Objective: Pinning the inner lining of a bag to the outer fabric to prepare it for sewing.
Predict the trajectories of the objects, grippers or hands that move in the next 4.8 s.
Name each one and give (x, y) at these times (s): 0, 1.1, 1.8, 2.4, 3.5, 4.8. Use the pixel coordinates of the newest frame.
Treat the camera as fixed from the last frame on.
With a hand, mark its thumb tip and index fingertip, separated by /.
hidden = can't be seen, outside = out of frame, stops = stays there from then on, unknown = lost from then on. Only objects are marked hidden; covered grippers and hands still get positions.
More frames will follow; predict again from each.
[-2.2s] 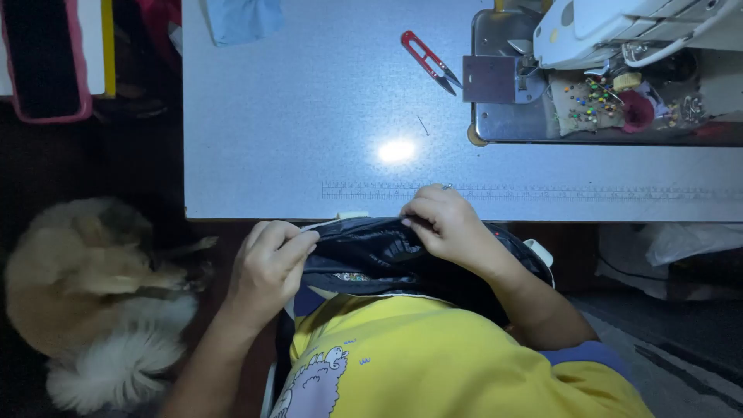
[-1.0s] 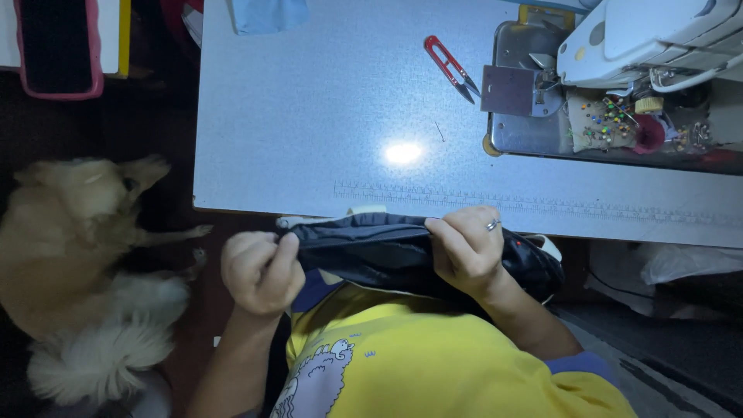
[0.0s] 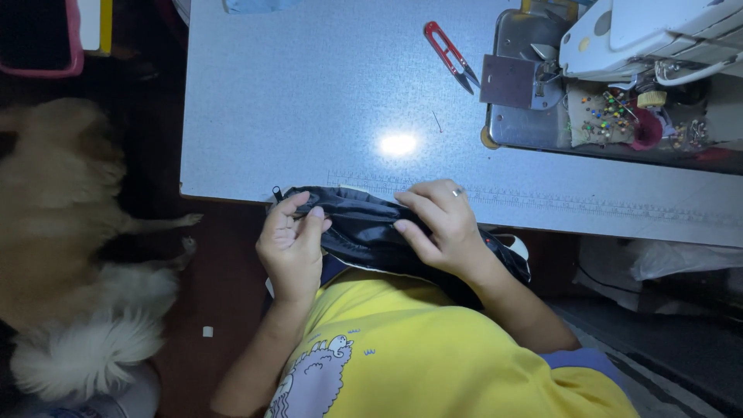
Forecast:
left hand: (315, 211)/(307, 197) (321, 218)/(281, 193) (327, 215)/(265, 190) (319, 216)/(262, 190) (305, 212)/(261, 190) (284, 197)/(283, 199)
right hand: (396, 219)/(397, 198) (385, 215)/(378, 223) (390, 220)/(375, 224) (386, 229)/(370, 229) (386, 217)/(386, 220) (394, 192)/(397, 192)

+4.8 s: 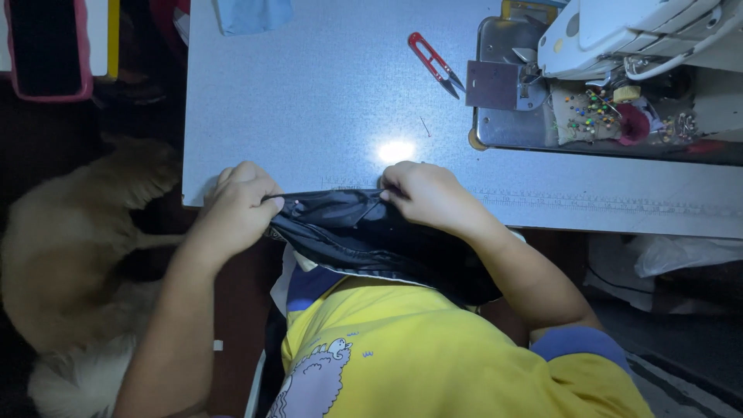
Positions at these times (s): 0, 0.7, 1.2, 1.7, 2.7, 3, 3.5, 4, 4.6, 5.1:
left hand: (279, 203)/(279, 205) (325, 181)/(363, 192) (359, 184)/(382, 186) (372, 180)/(379, 168) (373, 187)/(378, 170) stops
right hand: (384, 195)/(388, 195) (388, 190)/(393, 192) (387, 186)/(397, 193) (385, 187)/(391, 183) (382, 187)/(385, 190) (383, 193)/(385, 199) (384, 185)/(392, 193) (385, 188)/(394, 194) (400, 180)/(398, 175) (380, 190)/(388, 193)

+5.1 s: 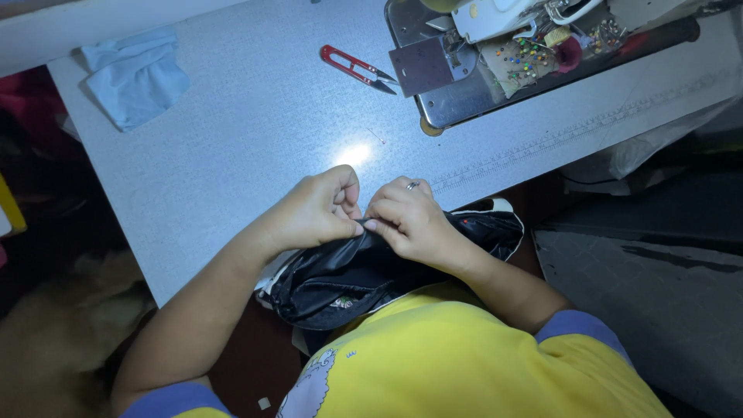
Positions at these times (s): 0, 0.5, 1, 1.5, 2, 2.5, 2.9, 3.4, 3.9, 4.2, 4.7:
patterned bag with black lining: (385, 267) (391, 272) (404, 269) (410, 269) (412, 265) (412, 267) (414, 267) (412, 267) (415, 262) (411, 259) (401, 264)
left hand: (357, 230)/(356, 205) (298, 286)/(266, 280) (271, 273)/(268, 280) (328, 256)/(320, 258) (317, 248)/(299, 270) (353, 240)/(345, 209) (351, 247)/(341, 236) (354, 239)/(338, 258) (341, 246)/(341, 225) (321, 253)/(320, 220) (275, 267)/(262, 259)

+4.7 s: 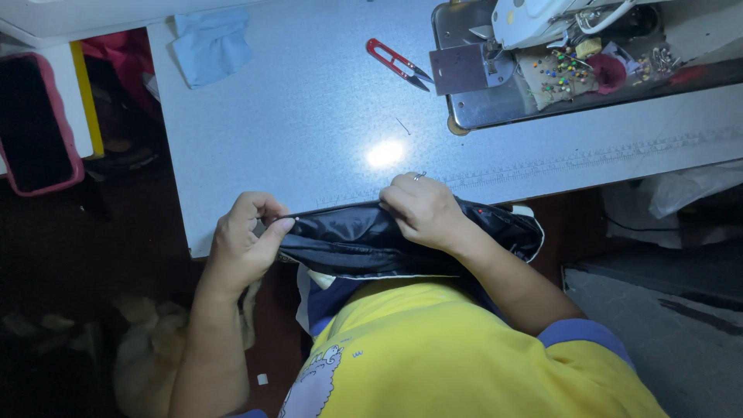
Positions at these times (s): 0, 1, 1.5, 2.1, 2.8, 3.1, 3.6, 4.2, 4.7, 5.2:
left hand: (288, 221)/(278, 211) (295, 204)/(297, 200) (279, 201)/(275, 194) (290, 189)/(299, 193) (354, 224)/(323, 196) (369, 227)/(325, 196) (377, 231)/(350, 186) (369, 201)/(364, 201) stops
right hand: (386, 201)/(389, 208) (384, 193)/(392, 194) (369, 197)/(375, 199) (371, 196)/(371, 194) (373, 197)/(372, 196) (375, 197)/(373, 197) (379, 195)/(380, 198) (379, 201)/(384, 201) (378, 203)/(381, 201) (377, 194)/(379, 195)

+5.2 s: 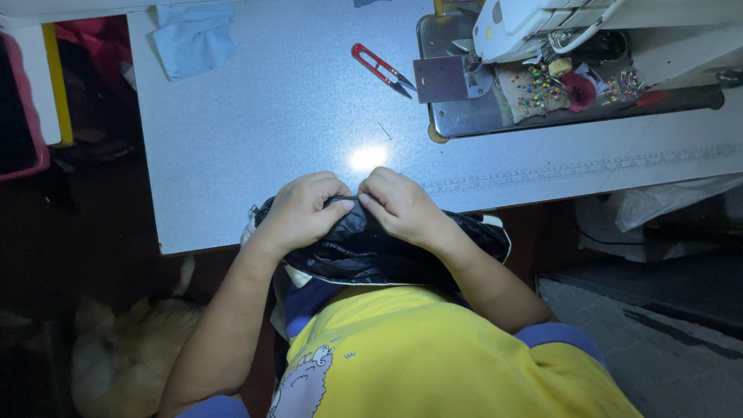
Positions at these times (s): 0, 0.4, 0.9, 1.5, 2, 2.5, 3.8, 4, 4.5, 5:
thin sewing pin: (384, 131) (384, 131) (386, 134) (373, 212) (370, 208) (367, 208) (361, 202) (361, 205) hidden hidden
right hand: (359, 196)/(361, 197) (365, 187)/(360, 188) (391, 135)/(394, 140) (377, 210)/(380, 216) (372, 207)/(380, 212) (369, 206)/(377, 212) (375, 201)/(374, 207) (373, 205)/(374, 210) (365, 207)/(370, 216) (362, 205)/(372, 215)

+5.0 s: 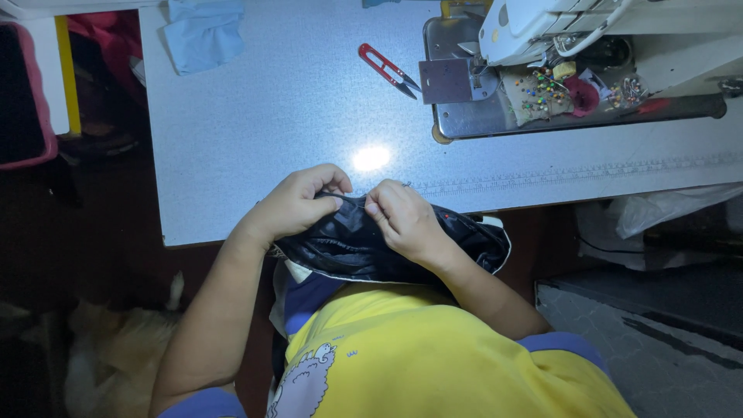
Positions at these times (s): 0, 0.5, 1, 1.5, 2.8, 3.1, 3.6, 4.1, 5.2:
patterned bag with black lining: (378, 242) (379, 242) (378, 243) (377, 246) (373, 253) (374, 253) (386, 260) (383, 244) (370, 237)
left hand: (339, 201)/(351, 194) (334, 205)/(339, 185) (333, 206)/(347, 186) (335, 209)/(350, 191) (310, 235)/(325, 242) (333, 225)/(346, 233) (308, 259)/(305, 265) (285, 203)/(272, 207) (324, 208)/(309, 203)
right hand: (365, 202)/(375, 212) (357, 206)/(368, 211) (361, 203)/(365, 209) (351, 207)/(358, 215) (368, 227)/(372, 239) (370, 226)/(367, 222) (482, 263)/(463, 238) (509, 178)/(493, 166) (413, 184)/(418, 188)

